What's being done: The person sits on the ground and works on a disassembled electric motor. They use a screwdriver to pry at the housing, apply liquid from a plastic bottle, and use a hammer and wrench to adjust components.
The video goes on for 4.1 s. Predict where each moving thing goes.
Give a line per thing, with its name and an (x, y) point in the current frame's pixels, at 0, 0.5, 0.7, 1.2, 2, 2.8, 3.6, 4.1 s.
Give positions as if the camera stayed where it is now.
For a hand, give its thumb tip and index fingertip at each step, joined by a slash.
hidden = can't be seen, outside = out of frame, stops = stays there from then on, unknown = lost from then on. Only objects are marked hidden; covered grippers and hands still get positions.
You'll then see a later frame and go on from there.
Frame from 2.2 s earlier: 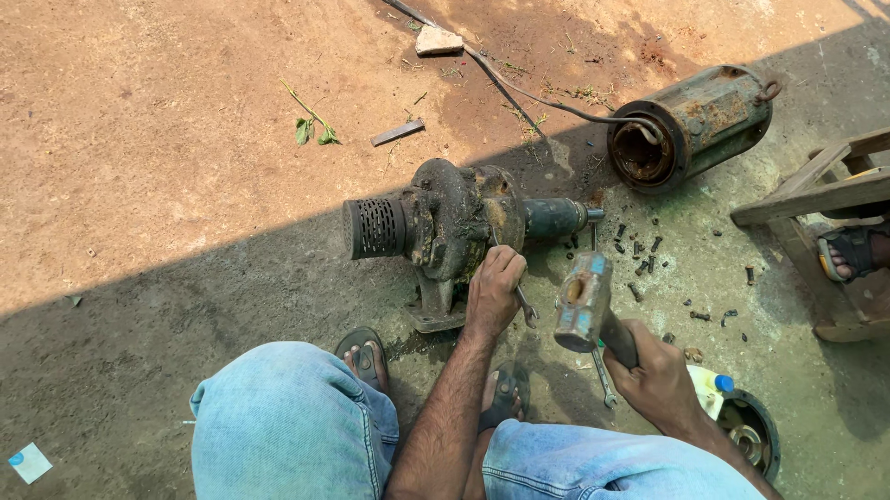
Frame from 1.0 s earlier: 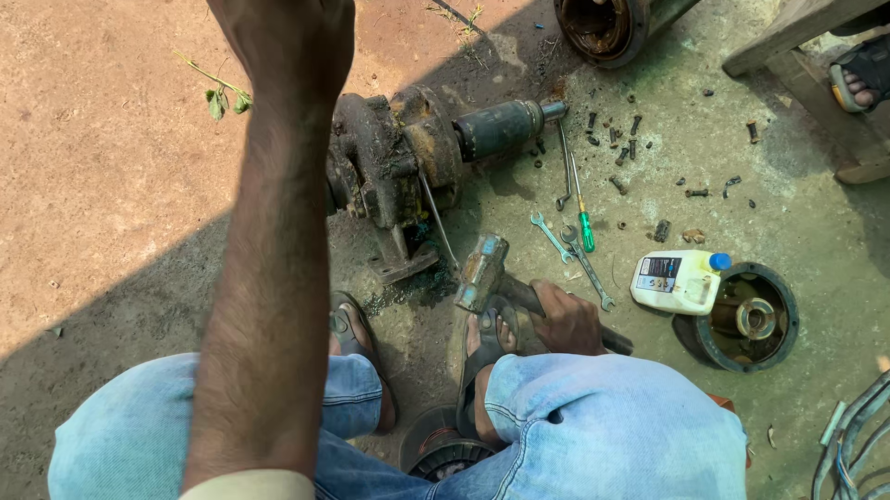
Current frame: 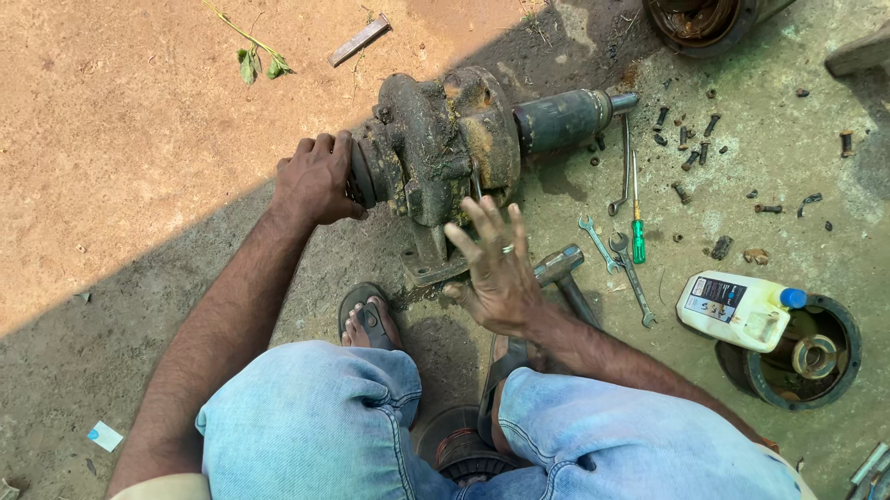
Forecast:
large dark open-ended wrench: (476, 192) (476, 192) (476, 224) (670, 203) (522, 124) (466, 113) (476, 215) (544, 107)
right hand: (458, 292)/(461, 233) (463, 263)/(486, 233) (468, 263)/(484, 260) (645, 235)/(644, 237) (535, 81)/(536, 98) (463, 47)/(466, 66) (500, 261)/(480, 248) (554, 71)/(540, 102)

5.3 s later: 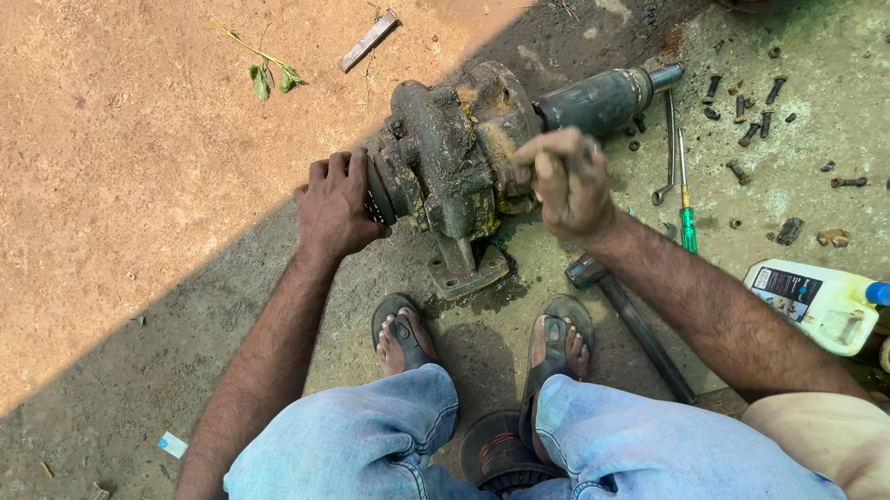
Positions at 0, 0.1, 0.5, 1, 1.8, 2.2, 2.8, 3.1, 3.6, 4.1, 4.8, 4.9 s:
large dark open-ended wrench: (549, 161) (514, 240) (576, 111) (543, 177) (503, 97) (516, 241) (501, 102) (517, 235) (501, 102) (569, 221) (535, 250) (562, 239)
right hand: (527, 160)/(520, 166) (516, 256)/(520, 250) (576, 94)/(550, 115) (521, 182)/(519, 191) (489, 52)/(493, 60) (510, 265)/(514, 265) (487, 65)/(487, 74) (517, 255)/(519, 250) (492, 64)/(486, 80) (552, 221)/(547, 214) (515, 276)/(527, 266) (546, 240)/(548, 240)

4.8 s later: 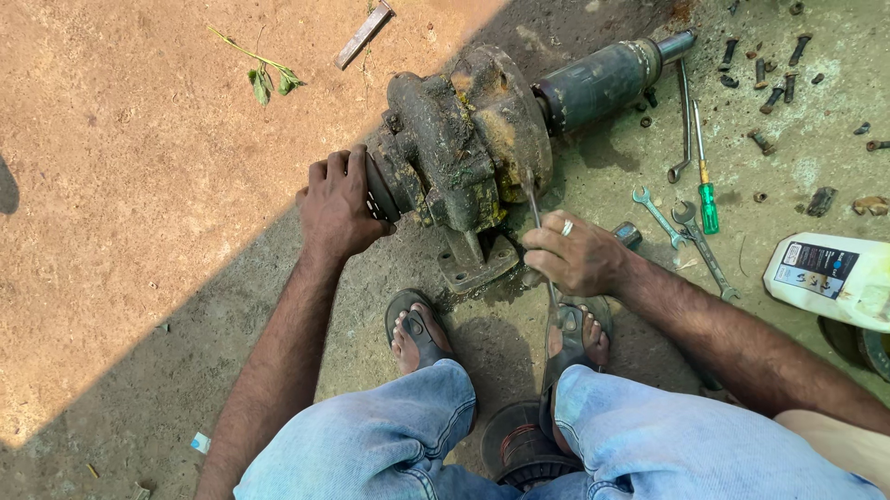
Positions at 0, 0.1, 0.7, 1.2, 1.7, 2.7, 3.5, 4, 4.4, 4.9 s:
large dark open-ended wrench: (540, 236) (566, 224) (531, 96) (525, 87) (583, 106) (569, 189) (528, 203) (540, 72) (529, 151) (587, 107)
right hand: (520, 265)/(533, 253) (548, 227)/(552, 227) (524, 83)/(522, 111) (507, 110)/(507, 130) (600, 86)/(576, 88) (536, 177)/(549, 157) (506, 209)/(512, 205) (540, 62)/(528, 67) (491, 168)/(496, 163) (566, 116)/(551, 106)

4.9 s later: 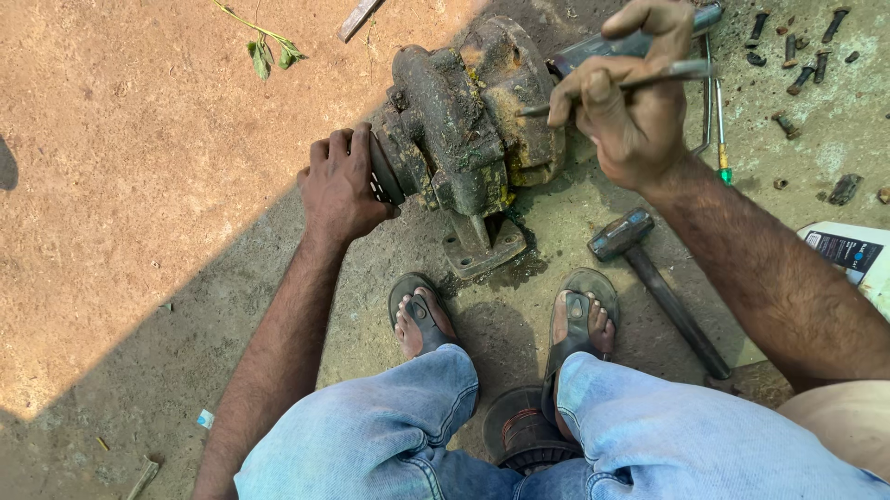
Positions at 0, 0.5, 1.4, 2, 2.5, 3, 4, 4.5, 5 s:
large dark open-ended wrench: (612, 86) (530, 81) (515, 193) (563, 224) (546, 230) stops
right hand: (587, 97)/(571, 84) (537, 24)/(521, 55) (531, 224)/(515, 215) (580, 240)/(556, 232) (511, 155)/(507, 123) (515, 160)/(513, 124) (515, 162)/(516, 118) stops

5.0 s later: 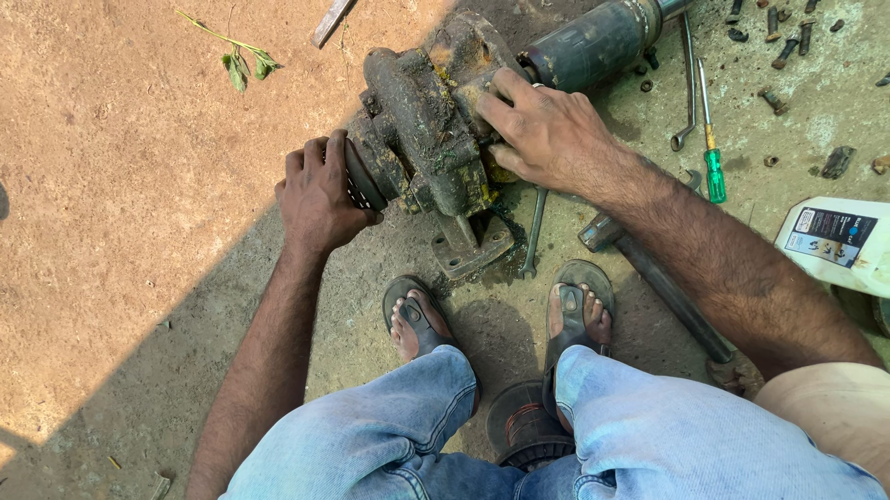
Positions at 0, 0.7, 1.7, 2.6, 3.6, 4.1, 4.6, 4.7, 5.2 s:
short sledge hammer: (644, 271) (644, 271) (644, 271) (644, 271) (644, 271) (644, 271) (644, 271) (644, 271) (637, 232)
large dark open-ended wrench: (535, 225) (535, 225) (542, 223) (581, 211) (502, 205) (503, 215) (507, 221) (518, 223) (547, 234)
dark housing bolt: hidden (633, 125) (774, 76) stops
left hand: (377, 221)/(340, 131) (380, 221)/(340, 129) (381, 220)/(337, 128) (379, 218)/(339, 126) (378, 212)/(341, 126) (379, 213)/(338, 126) (386, 212)/(339, 115) (381, 221)/(353, 139) (533, 256)/(552, 208)
right hand: (495, 155)/(492, 109) (631, 148)/(648, 118) (540, 212)/(563, 174) (583, 231)/(581, 191) (546, 225)/(543, 219) (537, 221)/(523, 209) (530, 228)/(518, 200) (524, 224)/(525, 199) (640, 262)/(666, 242)

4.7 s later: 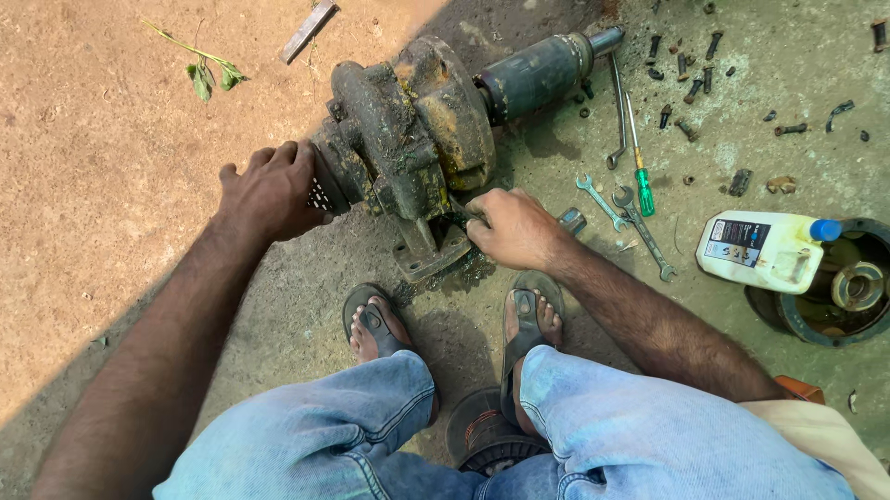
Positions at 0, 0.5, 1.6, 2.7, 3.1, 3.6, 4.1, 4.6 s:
short sledge hammer: (572, 222) (572, 237) (571, 271) (542, 321) (564, 273) (623, 324) stops
large dark open-ended wrench: (466, 212) (492, 222) (477, 247) (475, 252) (463, 248) (482, 280) stops
left hand: (335, 222)/(309, 144) (481, 252)/(496, 207) (490, 249)/(491, 225) (482, 248)/(495, 224) (468, 240)/(479, 212) unknown
right hand: (472, 220)/(472, 201) (577, 267)/(598, 249) (609, 300)/(613, 274) (586, 324)/(590, 300) (589, 294)/(596, 276) (684, 253)/(699, 225) outside (574, 164)/(583, 166)

